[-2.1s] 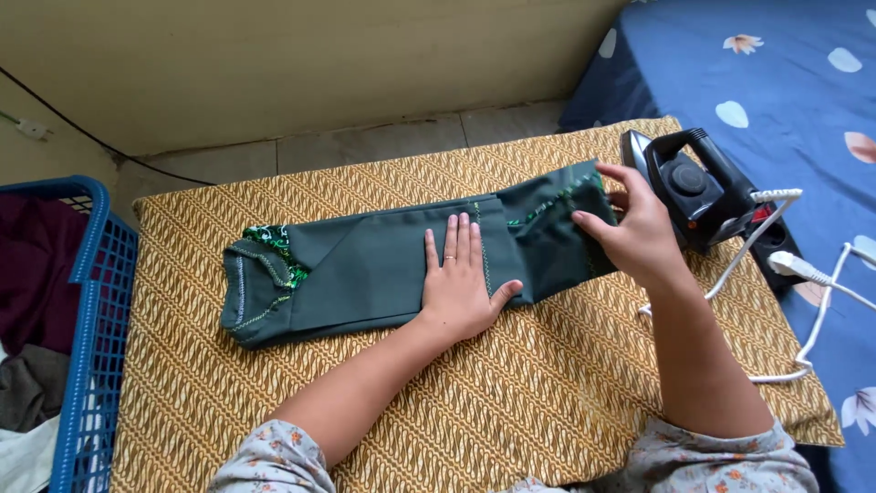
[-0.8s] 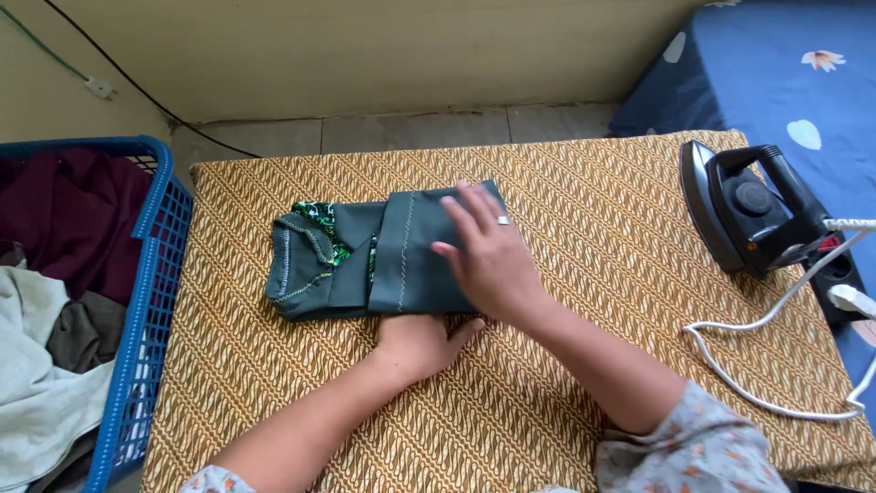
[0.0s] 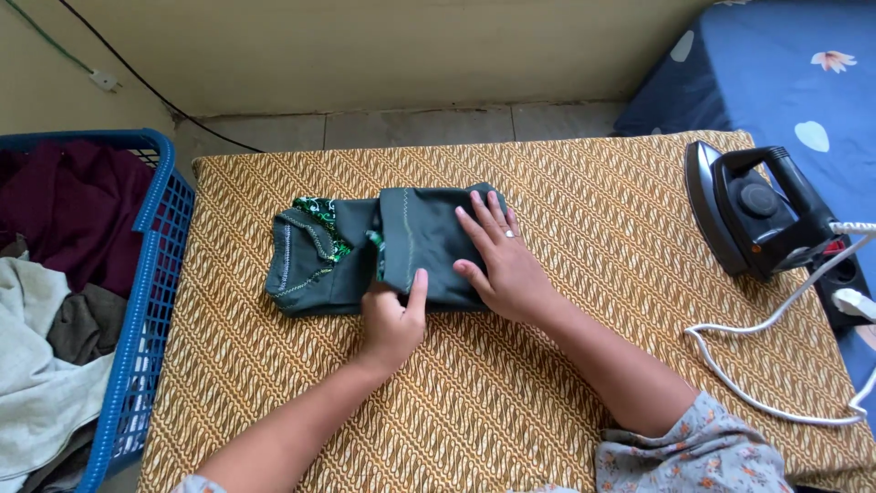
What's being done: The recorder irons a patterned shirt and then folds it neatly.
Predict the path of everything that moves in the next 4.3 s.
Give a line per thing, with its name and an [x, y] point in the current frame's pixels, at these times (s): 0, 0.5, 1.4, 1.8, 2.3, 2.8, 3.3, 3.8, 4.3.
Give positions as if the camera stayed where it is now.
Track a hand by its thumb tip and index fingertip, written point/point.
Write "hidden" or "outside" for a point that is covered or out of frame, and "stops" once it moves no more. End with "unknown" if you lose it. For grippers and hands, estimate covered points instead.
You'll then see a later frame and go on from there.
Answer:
dark green shirt with sequin trim: [394, 252] [469, 251] [419, 255] [416, 252] [410, 253] [456, 252] [441, 253] [408, 252] [410, 252]
left hand: [427, 274]/[420, 258] [644, 286]/[633, 235] [533, 278]/[535, 226] [505, 292]/[498, 232] [467, 268]/[452, 222] [544, 259]/[516, 208] [538, 275]/[527, 236] [480, 233]/[466, 211] [480, 256]/[470, 233]
right hand: [456, 262]/[462, 207] [648, 249]/[613, 223] [557, 244]/[533, 203] [545, 288]/[512, 236] [558, 303]/[517, 250] [624, 235]/[608, 218] [612, 245]/[599, 223] [490, 324]/[484, 254] [507, 243]/[513, 197]

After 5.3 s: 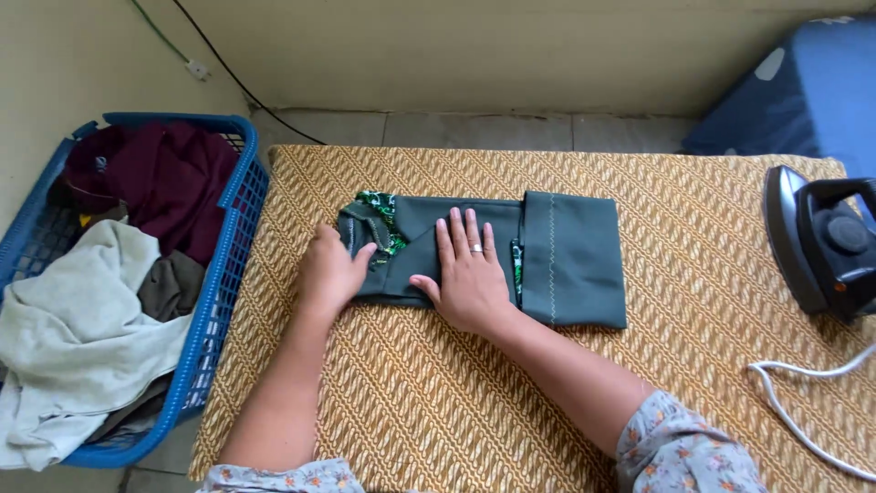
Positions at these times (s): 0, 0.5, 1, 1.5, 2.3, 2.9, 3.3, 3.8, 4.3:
dark green shirt with sequin trim: [482, 257] [525, 256] [564, 245] [569, 268] [541, 259] stops
left hand: [372, 247]/[331, 239] [452, 235]/[457, 200] [616, 264]/[604, 223] [529, 218]/[521, 190] [480, 275]/[473, 283] [480, 256]/[470, 257] [475, 254]/[474, 256] [481, 226]/[468, 217] [483, 231]/[464, 223]
right hand: [412, 278]/[446, 220] [507, 220]/[475, 188] [670, 223]/[609, 225] [632, 278]/[633, 298] [588, 204]/[597, 193] [588, 261]/[603, 264] [596, 259]/[595, 251] [583, 218]/[589, 217] [594, 224]/[608, 219]

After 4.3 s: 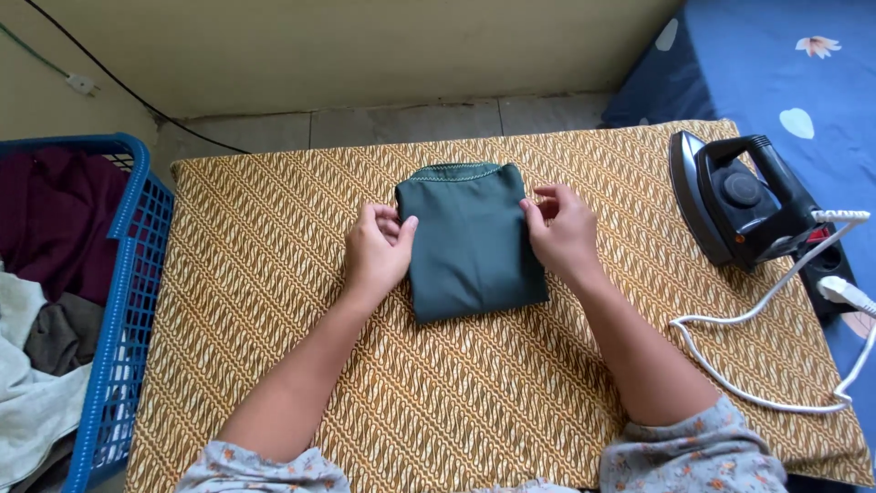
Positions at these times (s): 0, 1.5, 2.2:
dark green shirt with sequin trim: [471, 242] [470, 250] [409, 211]
left hand: [416, 224]/[396, 218] [432, 228]/[399, 228] [368, 207]/[360, 209]
right hand: [523, 204]/[536, 197] [496, 217]/[532, 223] [452, 198]/[456, 195]

